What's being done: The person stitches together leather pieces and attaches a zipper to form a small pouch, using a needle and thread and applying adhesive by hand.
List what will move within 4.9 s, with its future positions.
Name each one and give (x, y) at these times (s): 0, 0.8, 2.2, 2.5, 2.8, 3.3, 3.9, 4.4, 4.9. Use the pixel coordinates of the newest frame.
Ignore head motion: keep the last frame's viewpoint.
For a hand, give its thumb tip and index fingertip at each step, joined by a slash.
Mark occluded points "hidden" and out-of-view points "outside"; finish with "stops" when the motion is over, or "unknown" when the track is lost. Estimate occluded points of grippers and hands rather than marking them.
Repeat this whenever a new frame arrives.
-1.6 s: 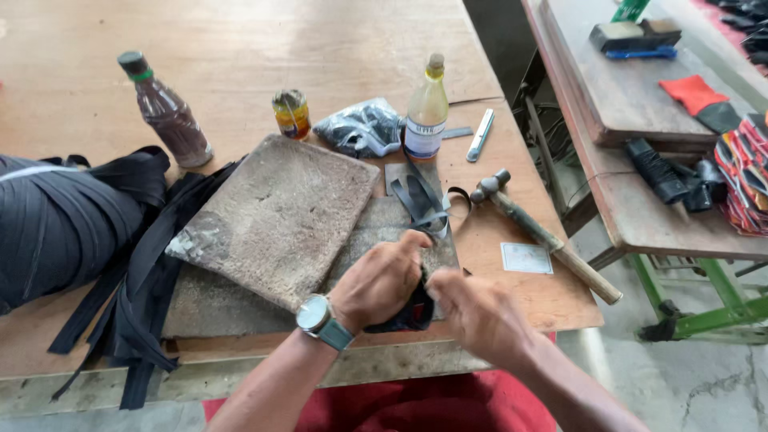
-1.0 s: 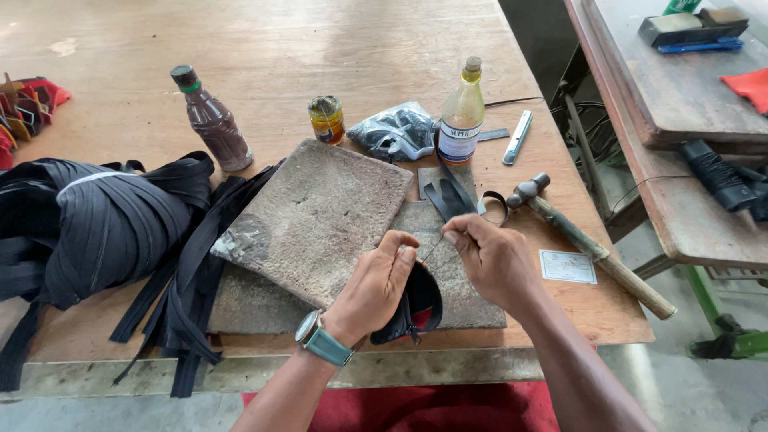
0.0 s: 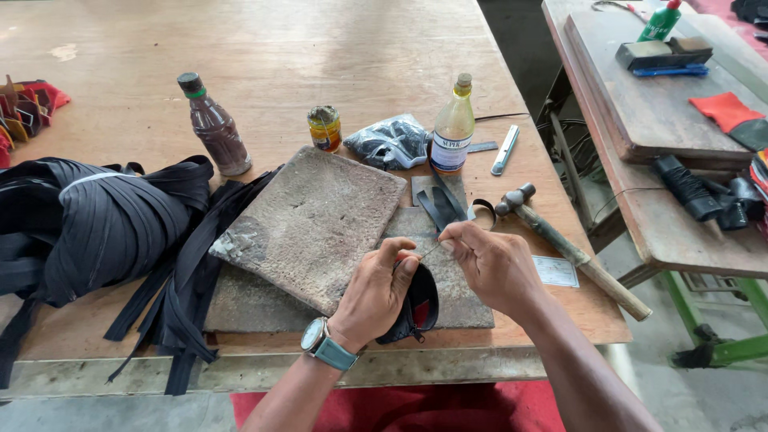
sewing needle with dark thread: (432, 248) (435, 236) (439, 226) (458, 263) (459, 264) (442, 258) (439, 260) (446, 250) (450, 237)
left hand: (419, 257)/(413, 242) (420, 241)/(416, 226) (439, 227)/(441, 232) (434, 237)/(436, 238) (443, 245)/(442, 243) (441, 253)/(443, 254) (437, 246)/(439, 247) (438, 241)/(439, 242) (442, 234)/(441, 235)
right hand: (449, 240)/(446, 230) (441, 230)/(444, 225) (448, 289)/(454, 257) (477, 267)/(476, 263) (485, 255)/(484, 250) (471, 181)/(489, 138) (491, 256)/(488, 281) (487, 229)/(479, 253) (464, 250)/(460, 238)

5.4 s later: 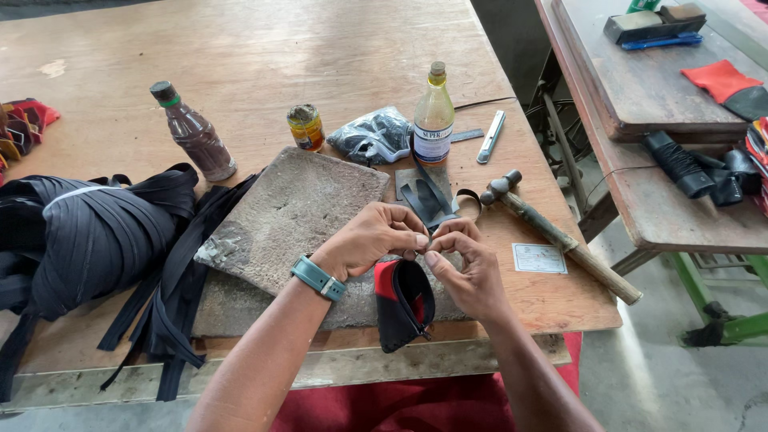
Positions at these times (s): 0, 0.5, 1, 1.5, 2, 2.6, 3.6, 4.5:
red and black leather zipper pouch: (403, 302) (394, 299) (387, 295) (360, 314) (348, 314) (345, 303) (362, 309) (374, 304)
sewing needle with dark thread: (426, 246) (414, 237) (398, 232) (399, 237) (383, 250) (386, 244) (404, 252) (414, 241)
left hand: (423, 240)/(423, 236) (409, 239)/(411, 231) (396, 225)/(395, 208) (385, 233)/(386, 216) (383, 233)/(381, 212) (389, 235)/(381, 203) (406, 235)/(403, 212) (415, 232)/(411, 215)
right hand: (430, 255)/(431, 256) (439, 245)/(419, 232) (418, 264)/(422, 229) (407, 271)/(409, 251) (396, 255)/(405, 238) (443, 235)/(446, 221) (422, 254)/(424, 250) (487, 240)/(471, 270)

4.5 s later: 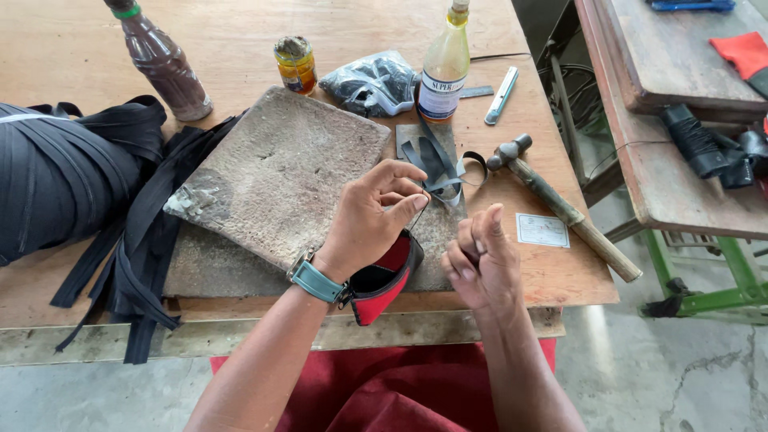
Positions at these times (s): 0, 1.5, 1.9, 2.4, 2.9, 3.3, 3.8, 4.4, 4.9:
red and black leather zipper pouch: (384, 277) (343, 277) (343, 277) (343, 277) (343, 277) (343, 277) (391, 267) (414, 284) (422, 270)
sewing needle with dark thread: (425, 208) (381, 201) (381, 201) (381, 201) (381, 201) (381, 201) (401, 216) (422, 231) (442, 211)
left hand: (425, 198)/(422, 178) (451, 238)/(453, 223) (444, 249)/(448, 244) (482, 269)/(487, 262) (483, 272)/(479, 263) (328, 282)/(335, 293) (426, 310)/(430, 294) (421, 259)/(406, 243) (443, 223)/(437, 216)
right hand: (503, 212)/(481, 243) (444, 283)/(454, 220) (444, 291)/(452, 241) (477, 344)/(499, 234) (457, 340)/(494, 251) (585, 292)/(563, 317) (439, 260)/(445, 205) (442, 226)/(436, 213) (460, 196)/(451, 195)

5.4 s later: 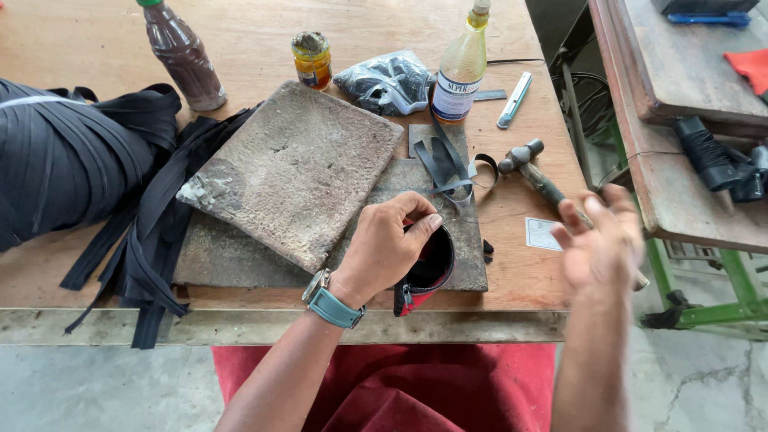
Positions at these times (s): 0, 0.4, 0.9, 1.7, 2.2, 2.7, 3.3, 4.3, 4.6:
red and black leather zipper pouch: (426, 268) (424, 275) (398, 269) (417, 273) (431, 290) (425, 302) (431, 305) (431, 305) (433, 293)
sewing needle with dark thread: (445, 218) (437, 220) (449, 217) (446, 220) (453, 238) (451, 227) (449, 216) (459, 225) (459, 224)
left hand: (437, 218)/(432, 217) (432, 213)/(431, 211) (420, 200)/(421, 188) (429, 210)/(435, 208) (440, 226)/(446, 224) (436, 227)/(434, 220) (445, 223)/(441, 205) (448, 225)/(449, 218) (435, 224)/(438, 221)
right hand: (594, 201)/(610, 189) (445, 229)/(440, 209) (470, 221)/(464, 217) (470, 233)/(472, 210) (461, 253)/(462, 249) (450, 274)/(465, 225) (466, 228)/(460, 229) (486, 227)/(470, 231) (503, 227)/(489, 231)

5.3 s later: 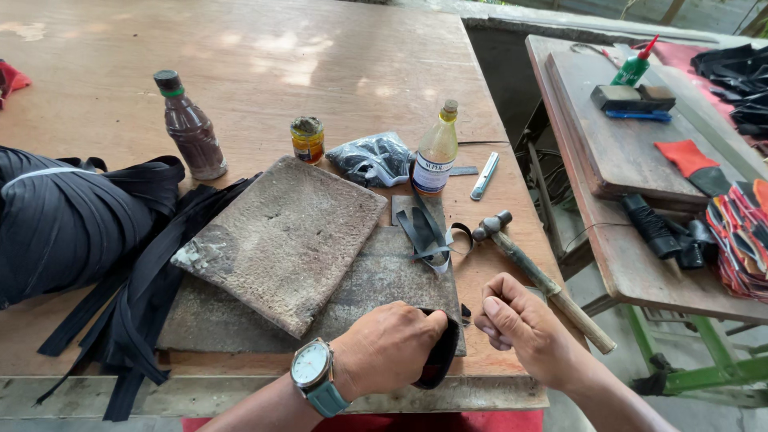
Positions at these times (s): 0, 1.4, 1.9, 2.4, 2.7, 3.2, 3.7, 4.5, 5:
red and black leather zipper pouch: (440, 350) (406, 353) (388, 346) (388, 337) (383, 342) (382, 343) (381, 347) (381, 347) (382, 356)
sewing needle with dark thread: hidden (400, 264) (401, 270) (432, 289) (426, 283) (416, 278) (415, 281) (415, 297) (421, 297)
left hand: (422, 353)/(426, 334) (383, 219)/(366, 194) (410, 290)/(409, 294) (412, 276)/(405, 265) (416, 288)/(414, 287) (411, 282)/(414, 281) (414, 284)/(414, 275) (409, 292)/(404, 267) (417, 307)/(424, 283)
right hand: (489, 298)/(489, 310) (438, 284)/(437, 287) (449, 286)/(443, 288) (464, 282)/(458, 282) (443, 274)/(440, 280) (428, 259)/(410, 231) (417, 295)/(421, 277) (435, 299)/(422, 304) (438, 294)/(426, 301)

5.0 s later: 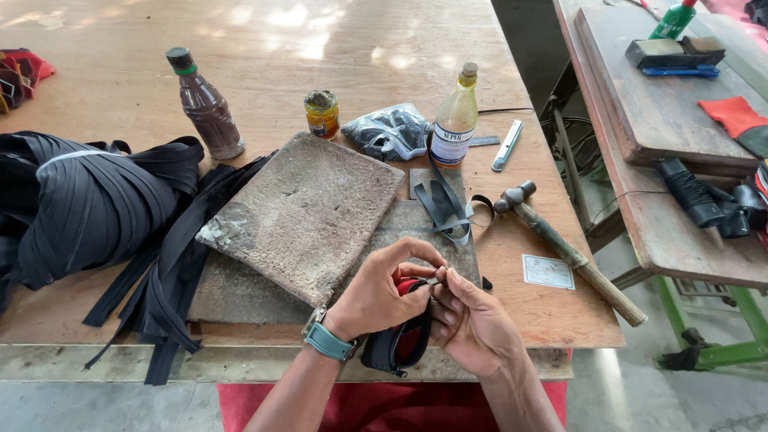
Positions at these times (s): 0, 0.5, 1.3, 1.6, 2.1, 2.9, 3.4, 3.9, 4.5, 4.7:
red and black leather zipper pouch: (400, 332) (409, 332) (406, 302) (417, 292) (401, 307) (423, 285) (422, 293) (409, 311) (446, 332) (430, 343)
sewing needle with dark thread: (438, 276) (438, 280) (434, 282) (428, 280) (432, 285) hidden hidden (463, 279) hidden hidden
left hand: (435, 285)/(441, 261) (437, 297)/(429, 277) (420, 311)/(409, 292) (425, 287)/(420, 281) (409, 276)/(407, 283) (436, 321)/(431, 317) (422, 310)/(417, 306) (426, 280)/(422, 288) (431, 315)/(424, 311) (421, 325)/(421, 321)
right hand: (456, 273)/(444, 279) (456, 272)/(443, 273) (455, 270)/(442, 275) (449, 277)/(435, 279) (452, 286)/(437, 273) (549, 266)/(535, 288) (497, 334)/(492, 338) (501, 298)/(484, 279) (452, 267)/(441, 246) (488, 313)/(475, 282)

